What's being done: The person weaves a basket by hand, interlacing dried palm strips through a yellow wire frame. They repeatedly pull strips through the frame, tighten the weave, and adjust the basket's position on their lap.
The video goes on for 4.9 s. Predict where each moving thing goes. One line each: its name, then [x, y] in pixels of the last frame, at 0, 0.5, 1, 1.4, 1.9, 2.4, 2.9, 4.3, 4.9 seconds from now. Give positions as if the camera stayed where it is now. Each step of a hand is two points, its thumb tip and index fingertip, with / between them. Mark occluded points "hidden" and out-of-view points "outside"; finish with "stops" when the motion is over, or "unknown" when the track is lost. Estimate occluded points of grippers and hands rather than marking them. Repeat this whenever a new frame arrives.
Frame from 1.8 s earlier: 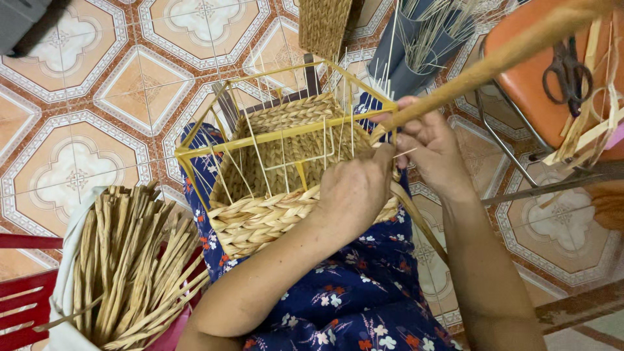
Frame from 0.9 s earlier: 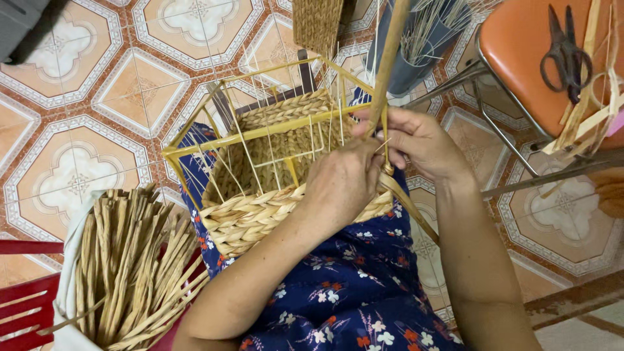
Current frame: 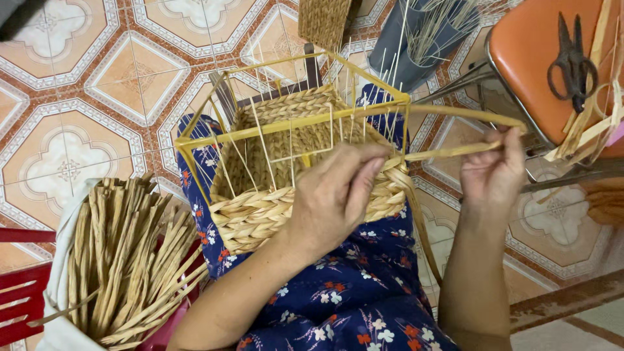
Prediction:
woven basket with yellow wire frame: [294, 154] [292, 157] [297, 158] [293, 157] [297, 152] [294, 154] [297, 155] [310, 153] [305, 148]
long dried palm strip: [473, 148] [470, 168] [473, 263] [393, 269] [405, 268] [410, 261] [420, 262] [483, 230] [441, 204]
short dried palm strip: [423, 234] [423, 234] [423, 234] [427, 196] [518, 158] [406, 68] [415, 62] [376, 261] [338, 230]
left hand: [382, 162]/[385, 152] [385, 181]/[394, 159] [414, 200]/[413, 175] [393, 191]/[400, 179] [391, 183]/[401, 175] [387, 161]/[388, 137] [389, 149]/[383, 125] [384, 237]/[398, 213] [366, 126]/[384, 130]
right hand: [518, 130]/[508, 131] [515, 147]/[509, 152] outside [402, 198]/[409, 186] [406, 161]/[406, 154] [403, 153]/[407, 137] [394, 176]/[387, 159] [412, 151]/[409, 138] [417, 161]/[405, 132]

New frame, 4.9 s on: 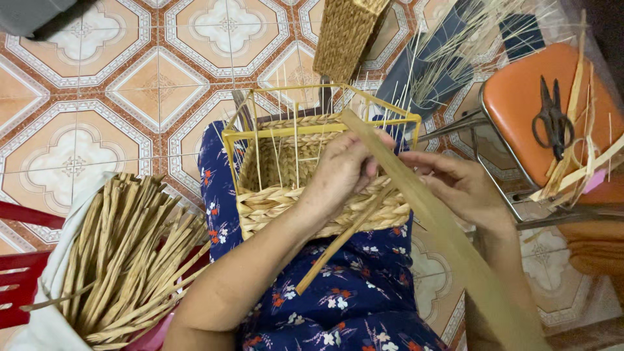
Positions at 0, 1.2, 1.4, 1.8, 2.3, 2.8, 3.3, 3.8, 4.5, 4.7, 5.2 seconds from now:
long dried palm strip: [439, 219] [364, 262] [254, 251] [217, 207] [187, 243] [198, 203] [188, 214] [339, 204] [174, 168] [201, 139] [200, 209]
short dried palm strip: [343, 237] [350, 263] [352, 268] [351, 258] [360, 192] [381, 184] [400, 167] [266, 192] hidden hidden hidden
left hand: [376, 146]/[391, 150] [397, 189]/[400, 187] [385, 201]/[385, 176] [336, 210]/[329, 182] [354, 202]/[349, 193] [373, 184]/[372, 182] [372, 178]/[375, 164] [322, 207]/[325, 193] [335, 204]/[328, 183] [358, 201]/[344, 197] [361, 207]/[363, 190]
right hand: [417, 182]/[408, 156] [399, 173]/[395, 165] [390, 181]/[382, 172] [392, 177]/[392, 171] [382, 203]/[379, 177] [381, 185]/[379, 176] [389, 178]/[383, 171] [378, 184]/[376, 177] [358, 196]/[357, 182] [363, 187]/[364, 180] [363, 184]/[356, 175]

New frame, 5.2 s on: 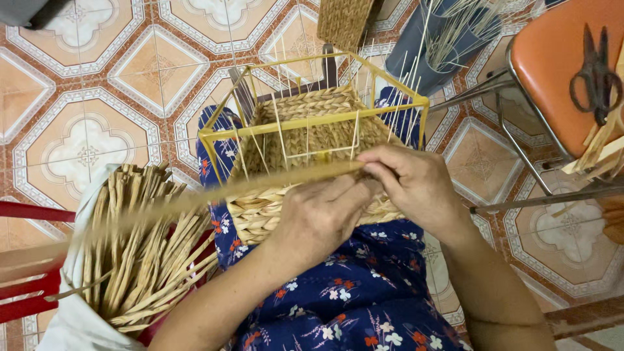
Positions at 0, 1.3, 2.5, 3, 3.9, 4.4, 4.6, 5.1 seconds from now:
long dried palm strip: [195, 200] [184, 268] [145, 263] [211, 232] [170, 65] [493, 79] [440, 9] [505, 40]
short dried palm strip: hidden [343, 164] [322, 182] [334, 199] [353, 229] [333, 222] stops
left hand: [367, 193]/[369, 174] [355, 172]/[345, 171] [305, 207]/[309, 173] [324, 196]/[324, 182] [354, 217]/[342, 206] [329, 163]/[328, 158] stops
right hand: [371, 164]/[363, 155] [369, 168]/[366, 160] [354, 186]/[349, 162] [349, 177]/[344, 170] [353, 166]/[353, 152] [340, 176]/[345, 160] [358, 147]/[369, 130] [369, 128]/[375, 120]

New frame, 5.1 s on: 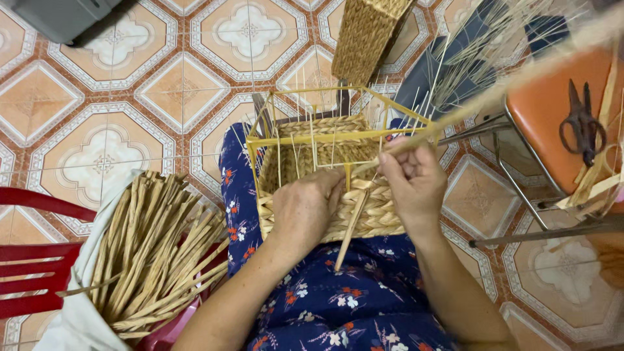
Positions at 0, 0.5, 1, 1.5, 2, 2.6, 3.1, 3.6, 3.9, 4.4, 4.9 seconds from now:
long dried palm strip: [497, 93] [480, 191] [407, 202] [383, 182] [372, 174] [354, 180] [284, 196] [236, 212] [230, 220] [215, 220] [200, 283]
short dried palm strip: [351, 229] [351, 229] [351, 229] [351, 229] [351, 229] [351, 229] [351, 229] [351, 229] [351, 229] [340, 199] [343, 185]
left hand: [341, 184]/[342, 176] [343, 186]/[342, 182] [318, 201]/[317, 201] [319, 214]/[303, 217] [315, 207]/[309, 196] [314, 213]/[308, 193] [251, 203]/[260, 203] [201, 206]/[213, 205] [242, 257]/[249, 266] [330, 215]/[334, 196] [341, 192]/[343, 183]
right hand: [379, 157]/[385, 150] [362, 184]/[365, 175] [360, 189]/[365, 180] [406, 182]/[411, 165] [427, 180]/[464, 149] [394, 183]/[398, 172] [393, 181]/[394, 171] [389, 185]/[385, 176] [375, 190]/[369, 175] [362, 210]/[356, 181] [359, 189]/[354, 181]

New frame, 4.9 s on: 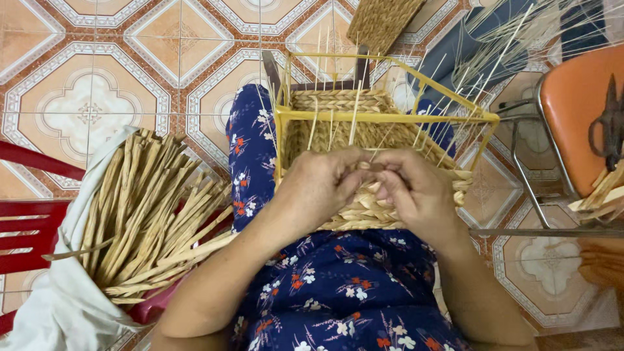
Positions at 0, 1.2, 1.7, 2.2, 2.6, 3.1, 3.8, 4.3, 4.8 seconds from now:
woven basket with yellow wire frame: [372, 146] [363, 131] [371, 134] [380, 145] stops
long dried palm strip: [200, 252] [309, 210] [309, 210] [309, 210] [239, 205] [234, 204] [229, 209] [170, 229] [196, 264]
dried palm strip with thin tip: hidden hidden hidden [279, 178] [427, 190] [398, 203] [226, 241] [191, 115] [290, 148]
left hand: [364, 175]/[366, 165] [163, 181]/[146, 183] [154, 169]/[146, 171] [261, 189]/[263, 164] [356, 188]/[364, 168] [360, 188]/[361, 172] [329, 217]/[348, 166] [326, 192]/[307, 176] [352, 192]/[348, 185]
right hand: [383, 172]/[379, 163] [440, 157]/[439, 154] [440, 170]/[436, 164] [393, 175]/[394, 149] [388, 182]/[392, 176] [385, 199]/[391, 193] [378, 156]/[379, 150] [351, 170]/[355, 159] [357, 167]/[354, 158]

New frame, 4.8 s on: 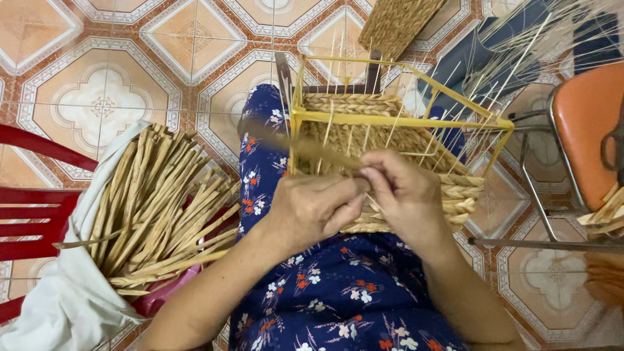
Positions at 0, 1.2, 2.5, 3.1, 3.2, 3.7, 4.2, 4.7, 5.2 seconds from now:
long dried palm strip: [200, 258] [211, 128] [210, 206] [254, 194] [184, 197] [216, 205] [280, 200] [288, 189] [247, 78]
dried palm strip with thin tip: [302, 146] [205, 187] [330, 187] [206, 161] [236, 167] [358, 78] [236, 175] [234, 173] [299, 172]
left hand: [363, 192]/[360, 184] [337, 175]/[331, 176] [322, 204]/[314, 179] [303, 196]/[288, 175] [313, 185]/[297, 170] [323, 173]/[318, 170] [262, 172]/[259, 168] [273, 201]/[268, 183] [301, 192]/[292, 177]
right hand: [367, 167]/[366, 159] [352, 169]/[355, 157] [347, 163]/[350, 156] [326, 179]/[322, 161] [328, 171]/[326, 158] [340, 162]/[339, 152] [323, 162]/[322, 155] [309, 190]/[306, 162] [317, 163]/[325, 148]

